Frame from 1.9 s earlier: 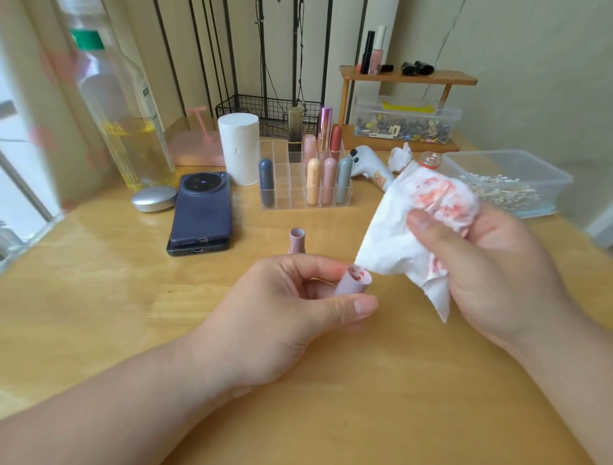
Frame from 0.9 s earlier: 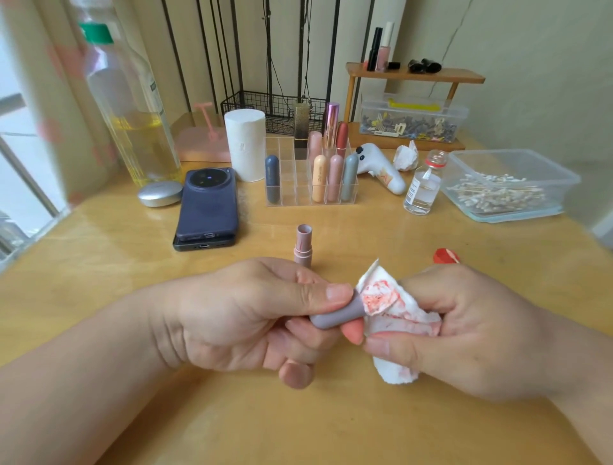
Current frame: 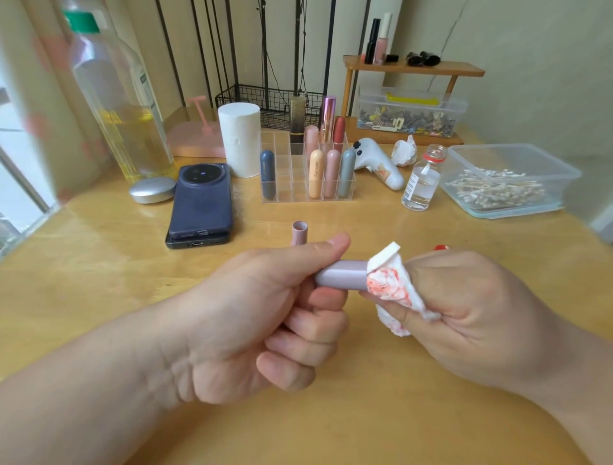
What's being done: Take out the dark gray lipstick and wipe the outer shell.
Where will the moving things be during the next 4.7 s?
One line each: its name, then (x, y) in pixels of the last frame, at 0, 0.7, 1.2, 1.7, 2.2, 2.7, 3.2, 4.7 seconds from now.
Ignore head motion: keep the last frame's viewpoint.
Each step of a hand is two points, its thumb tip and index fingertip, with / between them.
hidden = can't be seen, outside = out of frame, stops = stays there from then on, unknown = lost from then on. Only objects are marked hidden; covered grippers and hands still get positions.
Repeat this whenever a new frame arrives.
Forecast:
lilac-gray lipstick cap: (342, 275) (356, 263) (348, 271) (358, 261) (340, 274) (360, 249) (349, 281) (348, 279)
red-stained white tissue: (394, 286) (403, 291) (393, 293) (401, 304) (421, 325) (421, 296) (414, 323) (396, 290)
left hand: (349, 231)/(312, 296) (354, 227)/(341, 300) (365, 244)/(327, 293) (354, 234)/(326, 304) (383, 265)/(340, 299) (320, 274)/(343, 281) (380, 304)/(343, 322) (355, 245)/(348, 305)
right hand: (377, 278)/(385, 309) (374, 279)/(335, 280) (369, 268)/(372, 315) (370, 274)/(344, 309) (373, 290)/(338, 333) (403, 274)/(353, 278) (378, 319)/(365, 353) (381, 286)/(388, 327)

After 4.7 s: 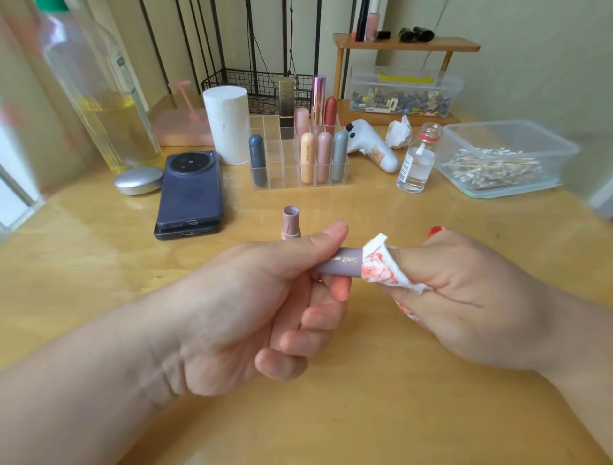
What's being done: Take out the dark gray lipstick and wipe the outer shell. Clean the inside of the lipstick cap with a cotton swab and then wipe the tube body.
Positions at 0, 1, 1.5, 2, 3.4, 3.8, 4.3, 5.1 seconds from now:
lilac-gray lipstick cap: (340, 263) (356, 261) (353, 276) (367, 283) (370, 268) (369, 271) (374, 271) (360, 269)
red-stained white tissue: (388, 270) (412, 250) (427, 238) (383, 319) (391, 314) stops
wooden cotton swab: hidden hidden hidden hidden (465, 229) (470, 218) (468, 219) (409, 251)
left hand: (347, 227)/(340, 289) (374, 295)/(370, 254) (375, 298)/(371, 263) (373, 300)/(387, 294) (370, 282)/(378, 283) (373, 287)/(380, 284) (374, 285)/(388, 278) (363, 291)/(372, 277)

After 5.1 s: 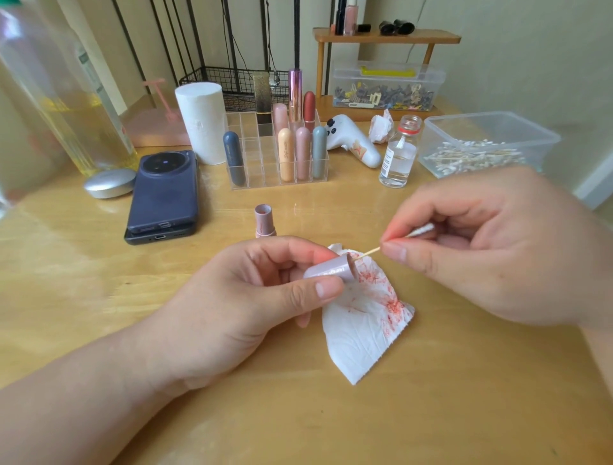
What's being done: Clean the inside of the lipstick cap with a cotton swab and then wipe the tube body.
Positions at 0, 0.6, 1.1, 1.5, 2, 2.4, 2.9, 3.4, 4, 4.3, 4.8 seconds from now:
wooden cotton swab: (383, 247) (380, 251) (381, 274) (380, 281) (377, 283) (372, 266) (379, 257) (383, 262) (383, 260) (419, 203) (447, 245)
left hand: (333, 292)/(345, 276) (333, 287)/(346, 278) (337, 296)/(345, 279) (335, 296)/(347, 279) (345, 304)/(351, 281) (338, 299)/(348, 276) (339, 291)/(345, 271) (333, 294)/(347, 280) (333, 285)/(344, 278) (323, 267)/(335, 267) (331, 283)/(338, 276)
right hand: (390, 251)/(390, 254) (385, 255)/(387, 261) (392, 268)/(390, 285) (381, 275)/(391, 296) (380, 268)/(385, 300) (382, 256)/(386, 292) (380, 243)/(387, 275) (389, 253)/(384, 280) (396, 251)/(394, 279) (420, 205)/(426, 219) (447, 249)/(462, 264)

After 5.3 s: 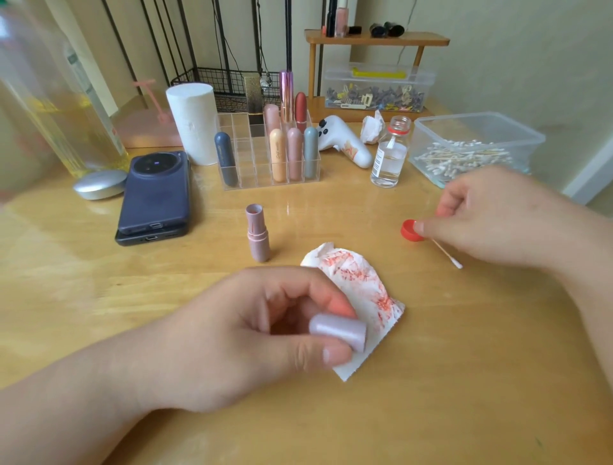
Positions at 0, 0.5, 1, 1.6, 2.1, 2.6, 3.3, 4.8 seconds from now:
lilac-gray lipstick cap: (338, 331) (309, 265) (311, 265) (294, 242) (309, 242) (296, 248) (301, 272) (307, 314)
red-stained white tissue: (356, 297) (368, 298) (390, 277) (405, 266) (370, 234) (384, 282) (372, 288) (384, 328)
left hand: (348, 351)/(355, 328) (326, 285)/(328, 271) (328, 296)/(333, 267) (321, 269)/(326, 240) (312, 248)/(331, 260) (312, 268)/(320, 253) (321, 242)/(312, 311) (340, 338)/(327, 329)
right hand: (410, 227)/(441, 233) (365, 263)/(342, 218) (383, 241)/(337, 207) (360, 249)/(317, 240) (349, 252)/(329, 258) (338, 284)/(307, 289) (330, 274)/(305, 295) (321, 300)/(385, 360)

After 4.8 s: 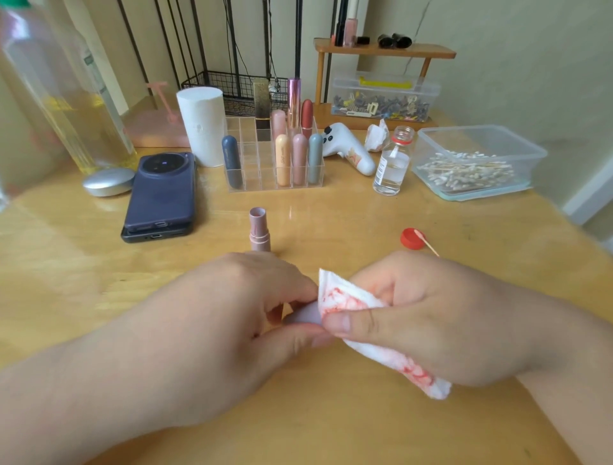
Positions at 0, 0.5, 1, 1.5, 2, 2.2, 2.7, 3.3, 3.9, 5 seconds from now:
lilac-gray lipstick cap: (305, 314) (227, 197) (207, 208) (225, 233) stops
lilac-gray lipstick tube: (259, 232) (259, 232) (259, 232) (259, 232) (252, 233) (248, 211) (293, 225) (317, 260) (321, 241) (297, 259)
red-stained white tissue: (376, 331) (386, 236) (377, 248) (377, 248) (381, 247) (383, 239) (367, 268) (329, 297) (367, 273) (352, 291)
left hand: (336, 340)/(323, 331) (280, 230)/(225, 206) (231, 214)/(234, 191) (246, 254)/(251, 189) (277, 251)/(254, 245) (280, 226)/(266, 213) (325, 262)/(324, 264) (326, 297)/(329, 306) (344, 282)/(330, 309) (331, 306)/(336, 328)
right hand: (318, 303)/(377, 362) (361, 222)/(348, 236) (348, 234)/(358, 259) (340, 236)/(339, 248) (364, 222)/(334, 222) (367, 215)/(335, 214) (364, 232)/(301, 226) (331, 282)/(312, 275) (343, 265)/(323, 255) (329, 287)/(304, 282)

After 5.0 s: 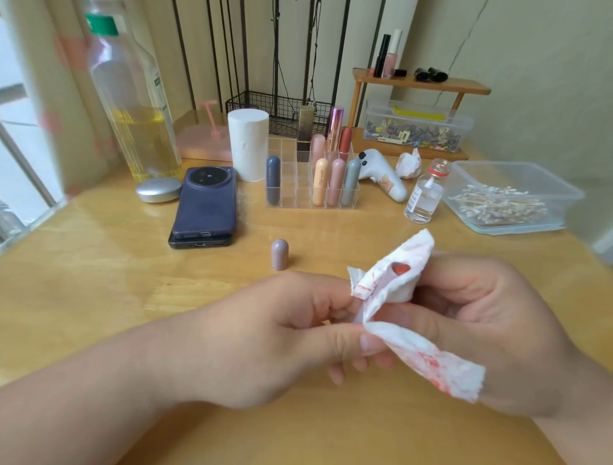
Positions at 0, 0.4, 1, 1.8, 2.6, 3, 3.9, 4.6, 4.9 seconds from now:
lilac-gray lipstick tube: (376, 290) hidden hidden (384, 269) (391, 283) (388, 269) (408, 283) (407, 288) (394, 261)
red-stained white tissue: (407, 321) hidden hidden (421, 301) (452, 331) (432, 340) (429, 364) (425, 368) (423, 360)

